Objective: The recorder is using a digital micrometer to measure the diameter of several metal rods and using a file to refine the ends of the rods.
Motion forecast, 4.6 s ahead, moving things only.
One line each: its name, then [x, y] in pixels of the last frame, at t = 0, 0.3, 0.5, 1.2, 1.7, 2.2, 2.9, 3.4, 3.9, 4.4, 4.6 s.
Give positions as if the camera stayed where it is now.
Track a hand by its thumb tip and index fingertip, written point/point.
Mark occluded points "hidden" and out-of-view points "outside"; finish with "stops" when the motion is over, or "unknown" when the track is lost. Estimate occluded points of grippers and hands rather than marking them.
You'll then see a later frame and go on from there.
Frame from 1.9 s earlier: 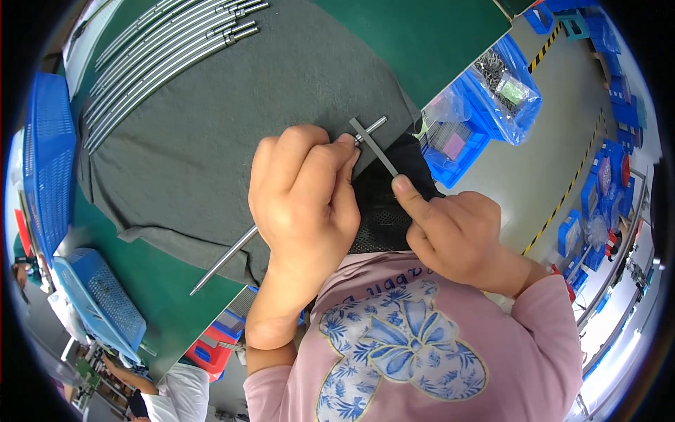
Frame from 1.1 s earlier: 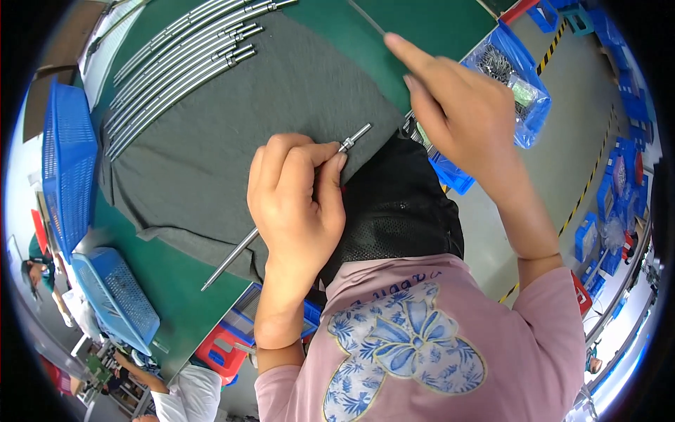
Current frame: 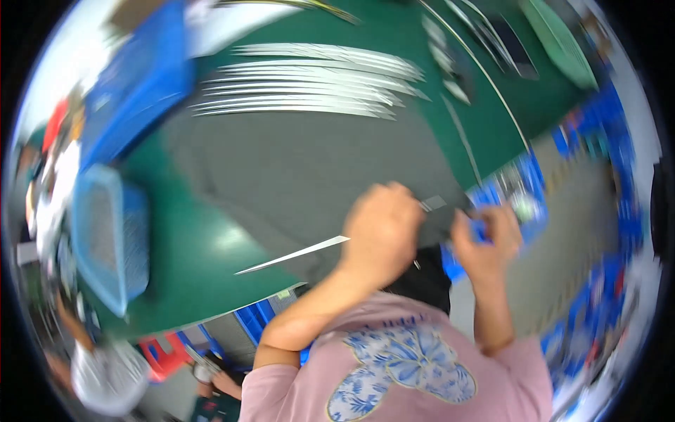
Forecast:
long steel rod with collar: [340, 241] [351, 231] [350, 221] [326, 225] [280, 202] [223, 199] [282, 190] [285, 199] [279, 199] stops
digital micrometer: [447, 63] [447, 63] [447, 63] [447, 63] [458, 78] [463, 84] [480, 136] [470, 148] [470, 148] [470, 155] [474, 157]
left hand: [415, 218]/[416, 215] [443, 218]/[434, 211] [446, 209]/[435, 202] [403, 217]/[418, 212] [347, 176]/[373, 180] [276, 155]/[319, 156] [319, 163]/[369, 192] [331, 178]/[375, 203] [336, 181]/[371, 201] [334, 186]/[370, 211] [333, 190]/[365, 214]
right hand: [466, 212]/[479, 209] [468, 186]/[472, 206] [466, 170]/[465, 192] [457, 209]/[444, 237] [472, 99]/[483, 88] [467, 97]/[472, 78] [510, 82]/[442, 108] [493, 61]/[424, 119] [494, 62]/[422, 121] [498, 65]/[419, 126] [492, 67]/[426, 134]

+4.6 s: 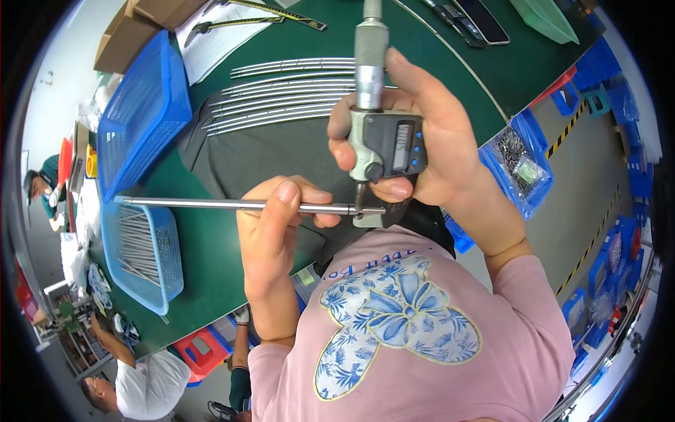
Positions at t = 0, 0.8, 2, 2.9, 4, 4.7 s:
long steel rod with collar: [250, 205] [250, 209] [323, 221] [348, 213] [351, 210] [354, 204]
flat metal hand file: [438, 124] [438, 124] [438, 124] [438, 124] [469, 153] [421, 178]
digital micrometer: [383, 137] [382, 148] [448, 78] [466, 102] stops
left hand: [288, 186]/[323, 198] [282, 190]/[316, 200] [356, 207]/[373, 207] [399, 203]/[399, 193] [397, 198]/[396, 192] [404, 191]/[405, 186]
right hand: [393, 50]/[340, 129] [390, 58]/[339, 130] [442, 76]/[451, 72] [430, 176]/[435, 185] [469, 186]/[475, 164] [435, 224]/[429, 197]

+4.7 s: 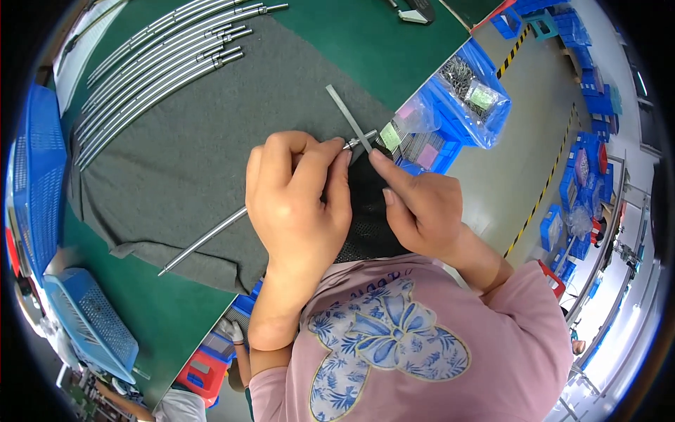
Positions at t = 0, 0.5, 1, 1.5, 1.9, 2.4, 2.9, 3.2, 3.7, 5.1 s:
flat metal hand file: [358, 130] [351, 129] [362, 139] [366, 135] [364, 129] [374, 145] [363, 122] [366, 122] [367, 134] [348, 127]
left hand: [336, 156]/[335, 149] [337, 156]/[335, 153] [339, 159]/[337, 151] [340, 161]/[339, 149] [340, 163]/[339, 149] [339, 168]/[340, 150] [340, 171]/[341, 150] [344, 168]/[344, 150] [336, 161]/[335, 155] [336, 160]/[334, 158]
right hand: [393, 190]/[377, 156] [394, 186]/[368, 157] [390, 194]/[373, 160] [393, 194]/[374, 163] [393, 190]/[372, 159] [400, 200]/[380, 170] [397, 196]/[377, 163] [401, 195]/[379, 164] [401, 198]/[385, 159] [390, 200]/[368, 166]

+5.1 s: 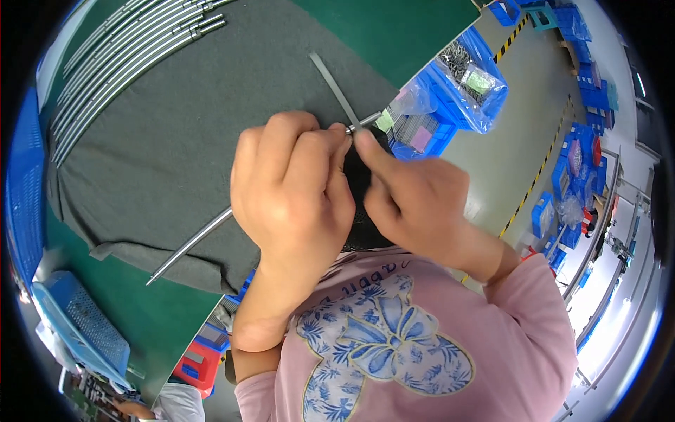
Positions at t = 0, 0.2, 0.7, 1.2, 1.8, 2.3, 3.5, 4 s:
long steel rod with collar: [258, 192] [256, 193] [257, 191] [260, 185] [247, 177] [249, 176] [247, 184] [254, 171]
flat metal hand file: [345, 105] [343, 112] [371, 163] [379, 101] [365, 128] [350, 129] [353, 21] [353, 21]
left hand: [332, 142]/[330, 139] [329, 144]/[329, 138] [328, 144]/[327, 139] [316, 144]/[315, 136] [314, 138]/[315, 122] [317, 135]/[320, 122] [314, 134]/[313, 129] [324, 131]/[324, 124]
right hand: [389, 185]/[368, 148] [382, 180]/[362, 143] [402, 215]/[384, 182] [404, 161]/[398, 132] [402, 190]/[388, 156] [384, 194]/[366, 157] [409, 84]/[416, 48] [388, 132]/[370, 123]

